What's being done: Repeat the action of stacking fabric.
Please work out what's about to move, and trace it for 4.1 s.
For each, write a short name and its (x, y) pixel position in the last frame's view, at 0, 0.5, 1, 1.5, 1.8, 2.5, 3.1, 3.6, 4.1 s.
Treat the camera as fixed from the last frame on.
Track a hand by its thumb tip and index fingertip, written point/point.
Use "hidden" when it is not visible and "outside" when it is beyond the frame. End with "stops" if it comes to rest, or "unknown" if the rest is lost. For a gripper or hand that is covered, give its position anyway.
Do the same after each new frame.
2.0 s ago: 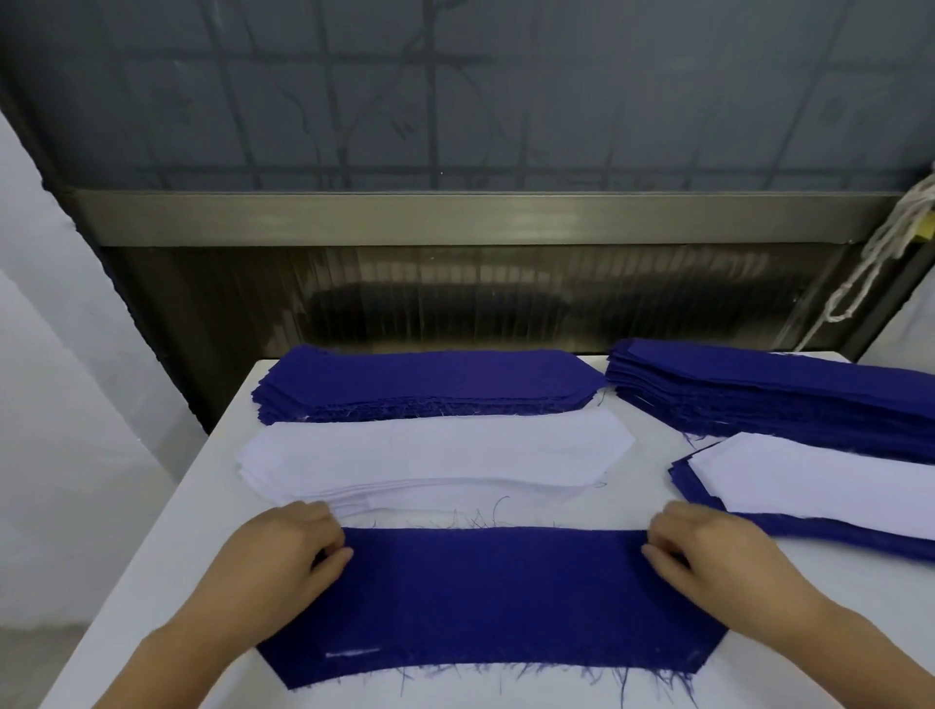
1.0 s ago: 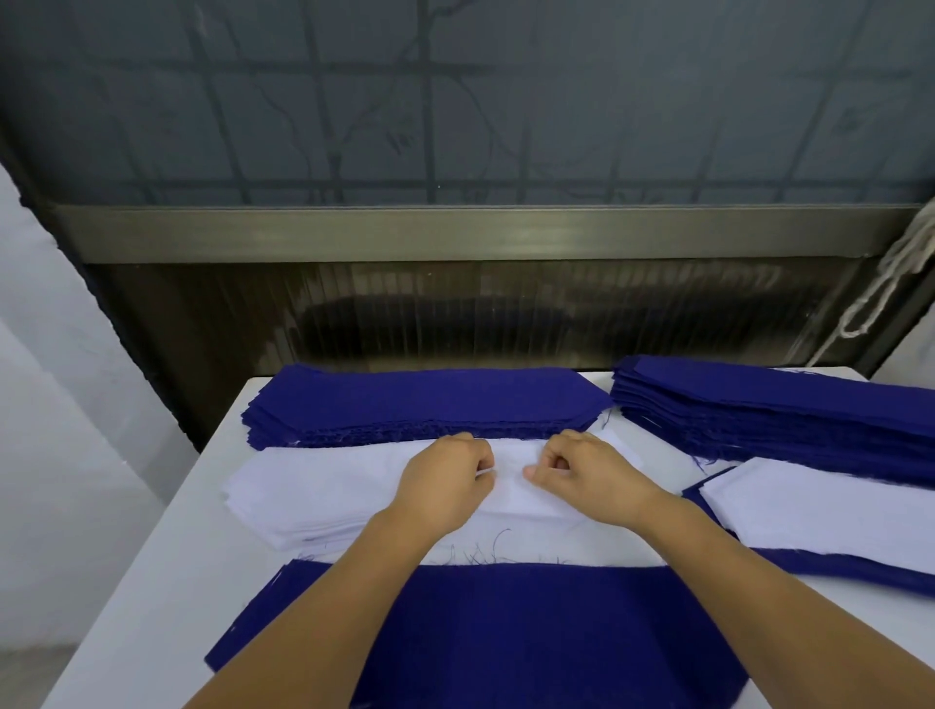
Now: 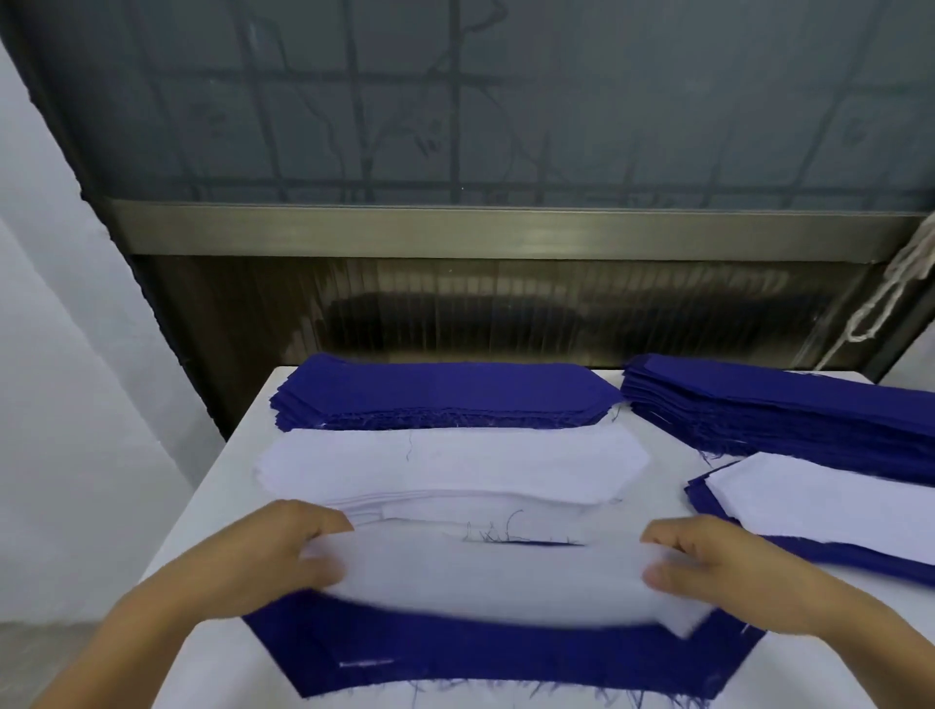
white fabric piece: (489, 580) (510, 524) (512, 593) stops
white fabric piece: (454, 462) (454, 462) (454, 462) (454, 462) (454, 462) (512, 460) (507, 461) (455, 461) (509, 571)
left hand: (345, 562)/(360, 560) (355, 550)/(369, 546) (343, 627)/(366, 621) (387, 582)/(374, 591) (490, 467)/(492, 454) (502, 455)/(501, 466) (484, 460)/(492, 461) (320, 445)/(327, 447) (362, 541)/(374, 545)
right hand: (640, 569)/(664, 582) (677, 538)/(665, 549) (675, 609)/(664, 623) (658, 582)/(667, 586) (562, 469)/(562, 457) (561, 444)/(579, 467) (566, 454)/(559, 460) (578, 451)/(569, 447) (669, 555)/(667, 570)

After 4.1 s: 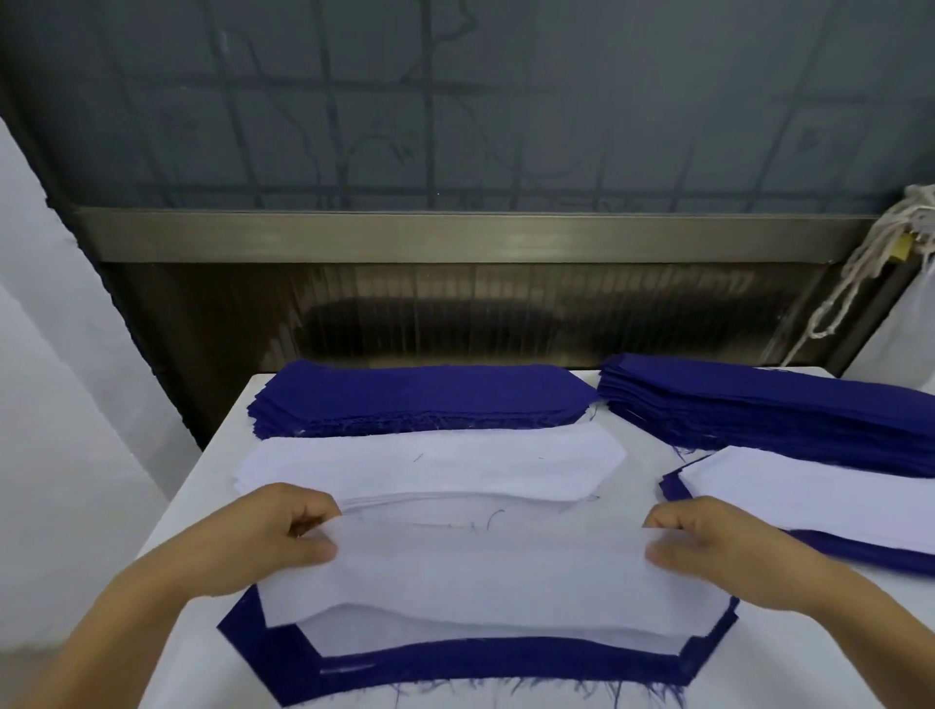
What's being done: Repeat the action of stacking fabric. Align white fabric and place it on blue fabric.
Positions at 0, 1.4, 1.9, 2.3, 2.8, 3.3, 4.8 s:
white fabric piece: (489, 570) (502, 593) stops
blue fabric piece: (427, 390) (427, 390) (427, 390) (427, 390) (427, 390) (482, 386) (477, 387)
left hand: (342, 546)/(353, 550) (413, 504)/(421, 495) (463, 454)/(460, 455) (463, 409)/(457, 384) (474, 401)/(463, 385) (472, 396)/(465, 402) (472, 395)/(464, 397)
right hand: (643, 548)/(641, 562) (576, 493)/(570, 490) (531, 467)/(533, 464) (532, 391)/(532, 382) (532, 390)/(528, 392) (518, 400)/(533, 399) (522, 369)/(531, 393)

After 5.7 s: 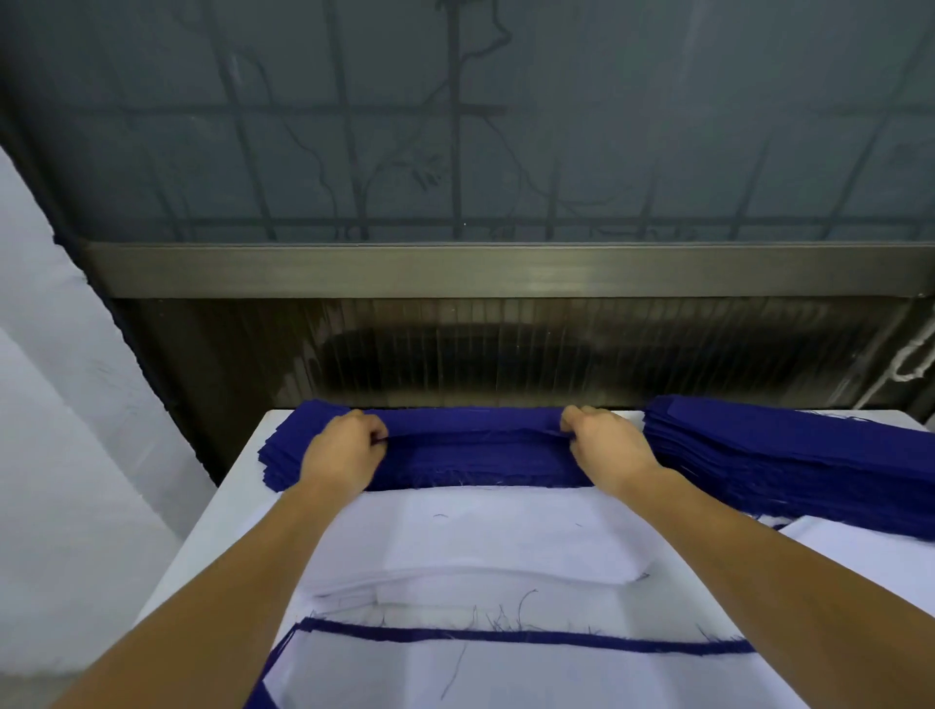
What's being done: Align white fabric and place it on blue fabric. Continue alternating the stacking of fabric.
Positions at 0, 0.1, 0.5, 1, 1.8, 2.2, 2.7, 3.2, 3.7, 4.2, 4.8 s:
blue fabric piece: (467, 424) (464, 425) (497, 547) (521, 614) (517, 694) (529, 694) stops
blue fabric piece: hidden hidden (451, 439) (451, 439) (451, 439) (451, 439) (451, 439) (451, 439) (451, 439) (451, 439) (475, 426)
left hand: (378, 438)/(384, 435) (356, 439)/(363, 435) (339, 548)/(352, 551) (340, 636)/(351, 638) outside (427, 621)/(421, 628) (496, 540)/(486, 530) (517, 551)/(491, 528) (498, 502)/(487, 515) (501, 451)/(493, 431) (420, 429)/(418, 428)
right hand: (585, 429)/(567, 425) (582, 426)/(566, 428) (658, 539)/(649, 549) (738, 649)/(722, 659) outside (633, 605)/(641, 611) (564, 545)/(567, 525) (567, 513)/(570, 525) (566, 462)/(568, 464) (554, 441)/(557, 442) (538, 438)/(561, 447)

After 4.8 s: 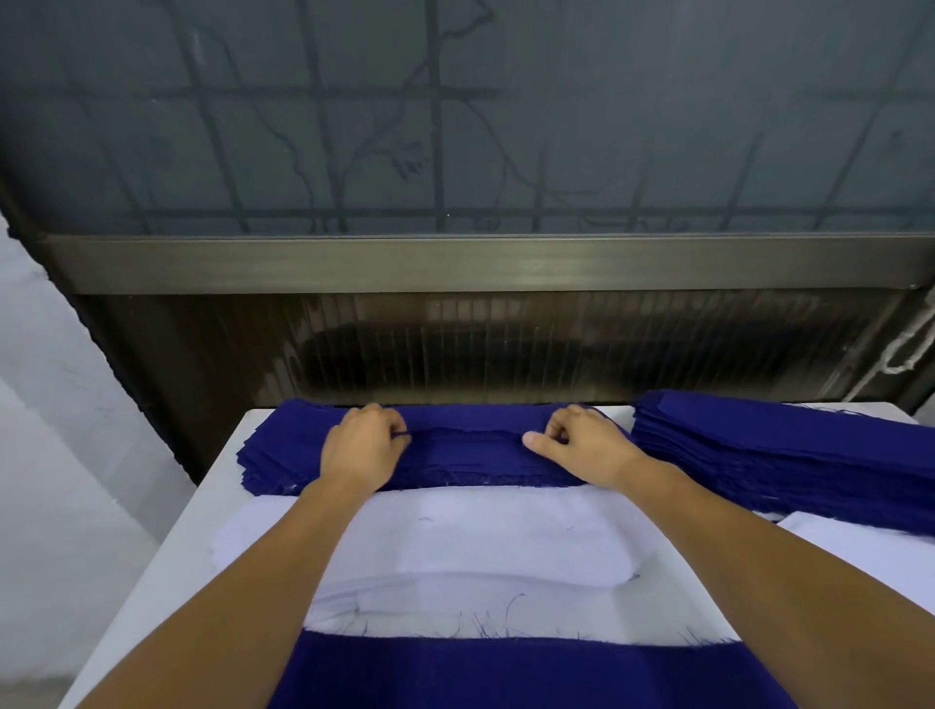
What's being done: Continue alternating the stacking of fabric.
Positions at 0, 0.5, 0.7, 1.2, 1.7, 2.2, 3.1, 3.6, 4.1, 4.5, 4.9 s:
blue fabric piece: (460, 425) (450, 444) (481, 599) (505, 617) outside outside outside stops
white fabric piece: (446, 531) (446, 531) (446, 531) (446, 531) (446, 531) (446, 531) (446, 531) (498, 562) (441, 562) (465, 670) (507, 677)
left hand: (405, 429)/(402, 427) (325, 467)/(335, 458) (320, 594)/(332, 597) (305, 634)/(323, 632) outside outside (508, 550)/(492, 524) (473, 505)/(477, 505) (313, 527)/(316, 522) (305, 608)/(306, 619) (330, 631)/(329, 638)
right hand: (526, 436)/(549, 445) (578, 463)/(572, 465) (645, 600)/(657, 623) (737, 641)/(725, 652) outside outside (559, 522)/(563, 535) (541, 554)/(558, 524) (577, 525)/(573, 494) (639, 616)/(633, 624) (705, 637)/(705, 660)

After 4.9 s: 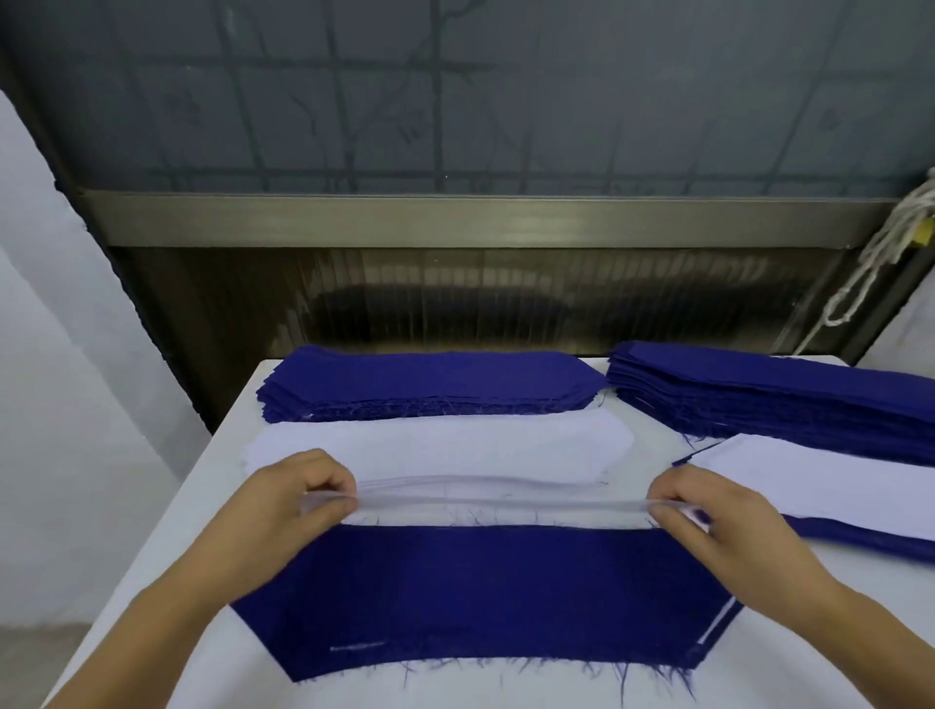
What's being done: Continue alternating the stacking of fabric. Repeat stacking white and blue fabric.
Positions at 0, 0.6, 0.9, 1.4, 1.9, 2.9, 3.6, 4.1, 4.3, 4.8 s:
white fabric piece: (497, 498) (497, 584) (496, 584) (494, 592) stops
white fabric piece: (441, 446) (441, 446) (441, 446) (441, 446) (441, 446) (451, 454) (453, 456) (488, 550) (476, 502) (493, 576)
left hand: (354, 503)/(355, 505) (367, 625)/(361, 613) (403, 595)/(393, 601) (429, 517)/(435, 508) (471, 459)/(463, 443) (460, 442)/(468, 450) (392, 451)/(401, 453) (374, 512)/(386, 516) (364, 490)/(385, 477) (341, 636)/(381, 609)
right hand: (652, 502)/(651, 516) (646, 618)/(648, 616) (607, 604)/(605, 605) (596, 486)/(591, 477) (554, 453)/(560, 457) (557, 439)/(559, 445) (561, 459)/(557, 460) (603, 504)/(610, 523) (635, 484)/(624, 493) (638, 591)/(632, 592)

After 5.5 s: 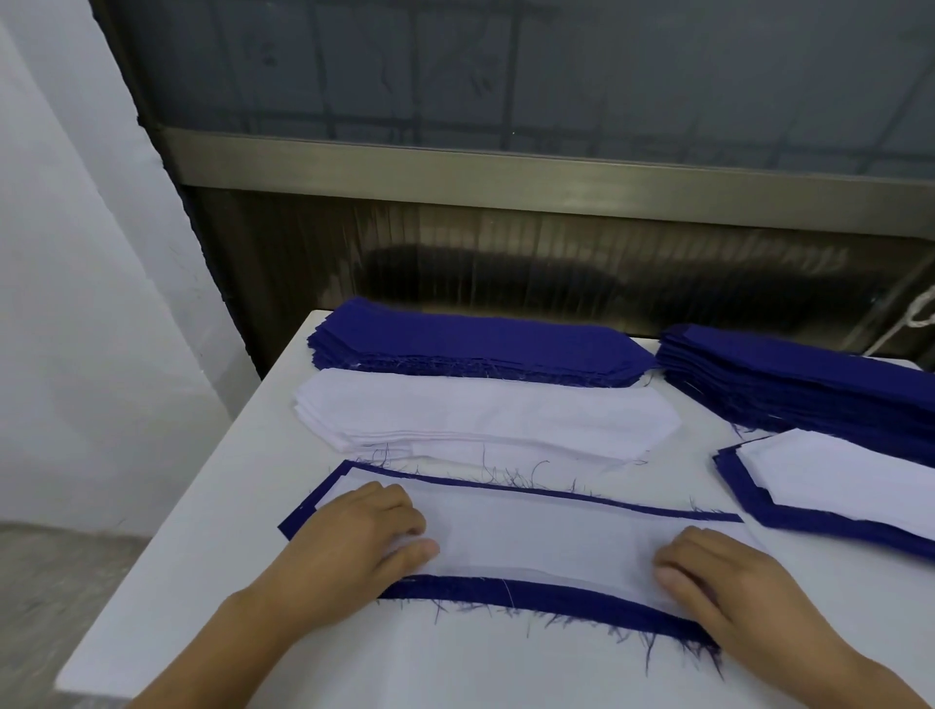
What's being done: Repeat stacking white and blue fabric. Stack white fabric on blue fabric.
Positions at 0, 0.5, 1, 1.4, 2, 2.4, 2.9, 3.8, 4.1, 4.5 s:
blue fabric piece: (482, 341) (482, 341) (482, 341) (482, 341) (514, 305) (516, 303) (532, 427) (546, 523) stops
left hand: (432, 542)/(426, 540) (425, 481)/(428, 475) (494, 348)/(498, 335) (504, 351)/(503, 336) (490, 334)/(500, 327) (477, 334)/(489, 329) (441, 457)/(447, 459) (372, 516)/(412, 512) (378, 515)/(420, 514) (373, 534)/(401, 536)
right hand: (655, 567)/(658, 578) (656, 512)/(669, 519) (574, 355)/(571, 352) (567, 353)/(568, 355) (570, 336)/(580, 357) (564, 345)/(558, 346) (617, 477)/(622, 489) (715, 623)/(680, 579) (711, 634)/(685, 599) (662, 582)/(673, 582)

